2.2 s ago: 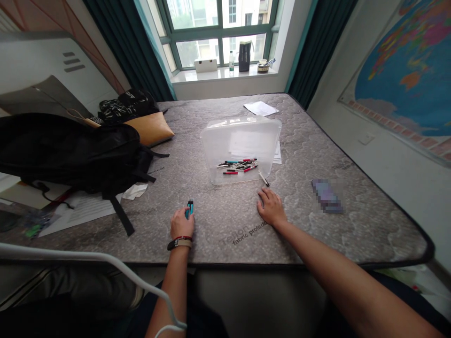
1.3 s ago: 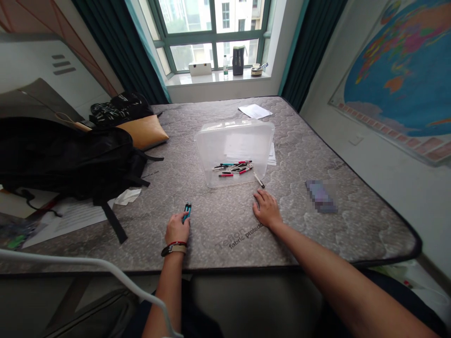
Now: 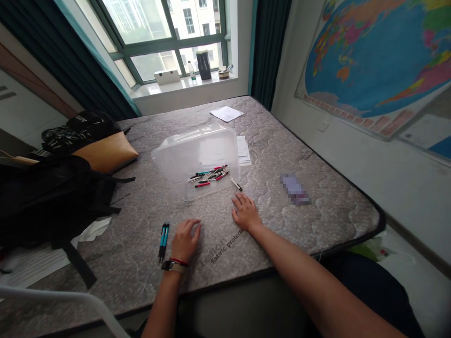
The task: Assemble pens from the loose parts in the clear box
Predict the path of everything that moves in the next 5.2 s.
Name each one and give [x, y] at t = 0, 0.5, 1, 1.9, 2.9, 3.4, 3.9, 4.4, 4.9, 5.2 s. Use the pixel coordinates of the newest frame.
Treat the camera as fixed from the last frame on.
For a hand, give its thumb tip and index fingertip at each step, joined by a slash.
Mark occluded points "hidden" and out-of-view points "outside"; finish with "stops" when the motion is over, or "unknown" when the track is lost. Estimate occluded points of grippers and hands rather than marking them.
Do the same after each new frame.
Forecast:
white pen barrel with black clip: [236, 184] [236, 184] [236, 184] [236, 184] [236, 184] [236, 184] [236, 184] [236, 184] [232, 215] [212, 235]
left hand: [198, 225]/[201, 222] [206, 183]/[208, 181] [211, 179]/[211, 177] [211, 176]/[212, 173] [206, 218]/[202, 216] [200, 224]/[198, 218] [199, 236]/[199, 231] [201, 233]/[203, 231] stops
right hand: [234, 209]/[232, 199] [235, 209]/[233, 199] [235, 209]/[233, 199] [235, 209]/[233, 199] [235, 210]/[233, 199] [234, 209]/[232, 199] [234, 210]/[232, 198] [231, 202]/[231, 191] [230, 224]/[228, 219] [208, 247]/[213, 243]

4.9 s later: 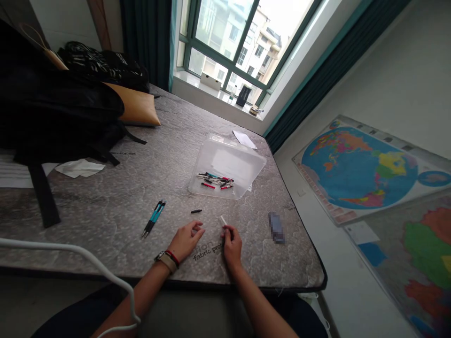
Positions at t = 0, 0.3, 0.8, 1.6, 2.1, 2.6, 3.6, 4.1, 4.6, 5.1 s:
white pen barrel with black clip: [225, 224] [204, 234] [196, 221] [198, 220] [197, 219] [195, 213] [197, 215] stops
left hand: [204, 230]/[205, 226] [206, 227]/[207, 228] [201, 217]/[204, 218] [198, 217]/[203, 214] [199, 216]/[203, 213] [198, 210]/[200, 208] [198, 211]/[202, 209] [199, 213]/[203, 211] stops
right hand: [228, 230]/[225, 226] [205, 242]/[207, 240] [214, 202]/[214, 203] [220, 183]/[217, 182] [216, 183]/[215, 183] [205, 196]/[202, 195] [219, 184]/[218, 184] stops

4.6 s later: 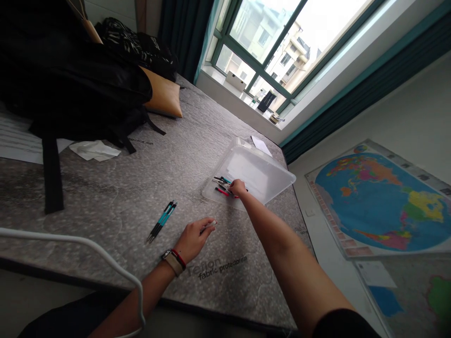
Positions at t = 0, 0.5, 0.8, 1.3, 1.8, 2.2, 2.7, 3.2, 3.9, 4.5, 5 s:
white pen barrel with black clip: [208, 226] [209, 227] [208, 229] [209, 231] [214, 235] [213, 234] [201, 222] [204, 222] [206, 224] stops
black pen grip section: [207, 220] [207, 220] [207, 220] [207, 220] [207, 220] [207, 220] [209, 218] [217, 219] stops
left hand: [215, 227]/[218, 225] [215, 229]/[219, 226] [215, 229]/[218, 225] [216, 233]/[220, 228] [220, 237]/[223, 232] [220, 235]/[223, 231] [209, 216]/[209, 214] [215, 223]/[213, 218] [215, 226]/[216, 225] stops
right hand: [229, 190]/[230, 189] [230, 193]/[230, 191] [230, 191]/[229, 190] [219, 229]/[217, 225] [222, 237]/[219, 230] [220, 224]/[218, 217] [213, 221]/[214, 220] [220, 224]/[218, 221] [215, 223]/[212, 220] [228, 192]/[227, 191] [237, 208]/[233, 208]

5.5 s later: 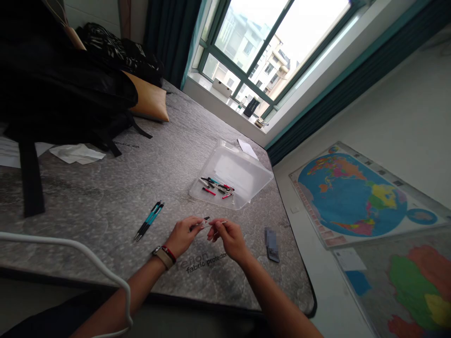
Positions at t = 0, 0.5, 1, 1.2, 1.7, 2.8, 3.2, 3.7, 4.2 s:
right hand: [218, 222]/[210, 224] [206, 219]/[202, 217] [208, 219]/[204, 222] [208, 220]/[204, 224] [207, 225]/[204, 227] [227, 193]/[228, 191] [215, 213]/[213, 211] [212, 215]/[209, 215] [212, 217]/[210, 212]

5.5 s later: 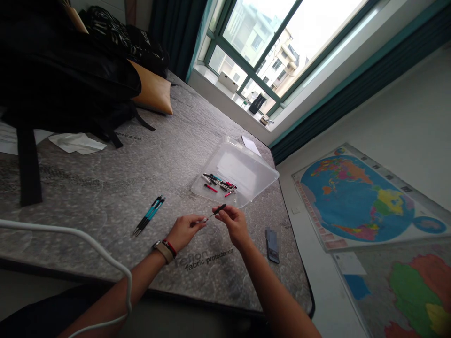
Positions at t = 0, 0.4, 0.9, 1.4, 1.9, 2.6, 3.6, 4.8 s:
white pen barrel with black clip: [199, 223] [200, 221] [201, 220] [206, 225] [211, 247] [211, 246] [215, 262] [213, 259]
black pen grip section: [221, 207] [211, 213] [210, 214] [214, 218] [220, 241] [217, 241] [222, 255] [219, 251]
left hand: [207, 224]/[209, 220] [207, 223]/[210, 219] [208, 223]/[210, 219] [212, 229]/[215, 229] [215, 248]/[217, 248] [212, 253]/[210, 250] [216, 265]/[212, 255] [213, 260]/[210, 253]
right hand: [221, 211]/[218, 208] [213, 217]/[211, 214] [210, 217]/[207, 214] [212, 221]/[212, 216] [228, 242]/[220, 232] [228, 252]/[220, 243] [224, 268]/[218, 258] [223, 262]/[219, 252]

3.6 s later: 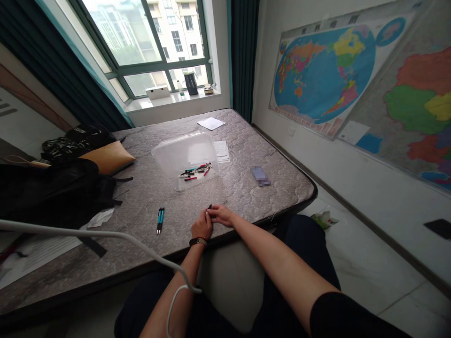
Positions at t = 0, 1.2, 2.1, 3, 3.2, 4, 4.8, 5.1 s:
right hand: [209, 212]/[208, 211] [208, 210]/[206, 208] [207, 166]/[206, 166] [205, 165]/[205, 166] [206, 163]/[205, 164] [203, 165]/[203, 166] [204, 169]/[206, 170] [217, 193]/[219, 192]

